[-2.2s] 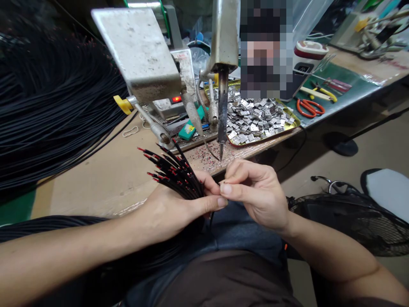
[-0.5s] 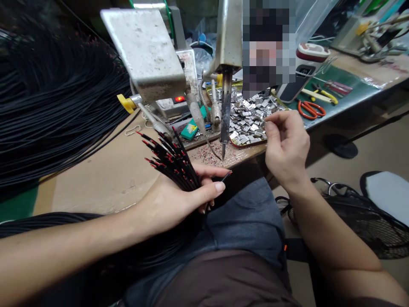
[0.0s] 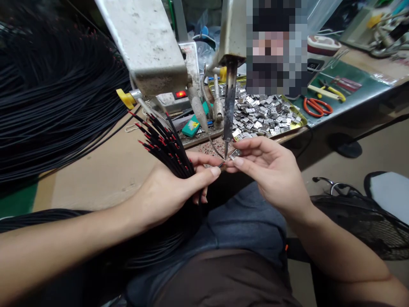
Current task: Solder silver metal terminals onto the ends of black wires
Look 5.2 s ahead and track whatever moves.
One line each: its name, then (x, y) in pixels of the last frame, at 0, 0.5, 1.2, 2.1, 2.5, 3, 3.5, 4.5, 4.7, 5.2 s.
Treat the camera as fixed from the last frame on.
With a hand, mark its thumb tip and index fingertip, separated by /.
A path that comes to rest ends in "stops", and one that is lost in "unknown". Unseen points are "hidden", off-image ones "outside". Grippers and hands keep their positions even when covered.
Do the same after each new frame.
bundle of black wires with red tips: (171, 152) (171, 151) (171, 150) (172, 151) (173, 152) (173, 153) (173, 152) (176, 157) (179, 162) (189, 170)
silver metal terminal: (234, 156) (230, 158) (230, 156) (230, 157) (229, 159) (229, 160) (229, 161) (229, 164) (230, 166) hidden
left hand: (224, 170)/(219, 167) (223, 166)/(219, 165) (223, 165)/(217, 163) (224, 167)/(218, 165) (226, 170)/(219, 167) (229, 169)/(221, 166) (229, 171)/(221, 167) (229, 175)/(223, 170) (231, 178)/(225, 172) (237, 194)/(230, 191)
right hand: (230, 163)/(236, 149) (228, 163)/(235, 154) (228, 161)/(235, 154) (230, 161)/(234, 154) (227, 164)/(235, 158) (226, 169)/(235, 158) (226, 167)/(235, 157) (225, 171)/(237, 162) (225, 173)/(237, 164) (235, 176)/(234, 174)

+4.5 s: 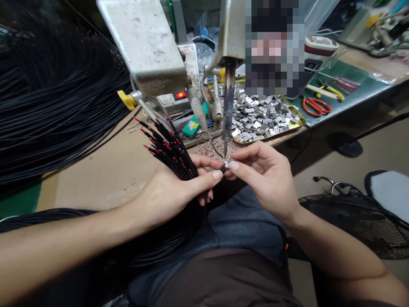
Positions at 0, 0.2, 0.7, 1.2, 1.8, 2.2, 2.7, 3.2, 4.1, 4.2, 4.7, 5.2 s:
bundle of black wires with red tips: (176, 157) (179, 161) (189, 170) (192, 178) (181, 180) (183, 180) (186, 178) (186, 179) (184, 180) (184, 180) (180, 168) (171, 152)
silver metal terminal: hidden hidden hidden hidden hidden hidden hidden hidden (283, 128) (284, 128) (284, 117) (232, 155)
left hand: (228, 175)/(223, 169) (230, 177)/(224, 171) (236, 192)/(230, 190) (235, 194)/(230, 198) (232, 189)/(228, 197) (233, 189)/(232, 196) (234, 187)/(231, 192) (235, 189)/(231, 194) (233, 189)/(229, 192) (234, 189)/(229, 191) (230, 182)/(227, 176) (220, 170)/(218, 163)
right hand: (224, 170)/(236, 162) (225, 172)/(236, 163) (234, 175)/(233, 173) (229, 184)/(233, 188) (241, 163)/(244, 162) (275, 118)/(274, 111) (276, 119)/(274, 114) (283, 115)/(281, 106) (285, 131)/(283, 131) (285, 131)/(285, 131) (283, 122)/(286, 116) (227, 163)/(233, 150)

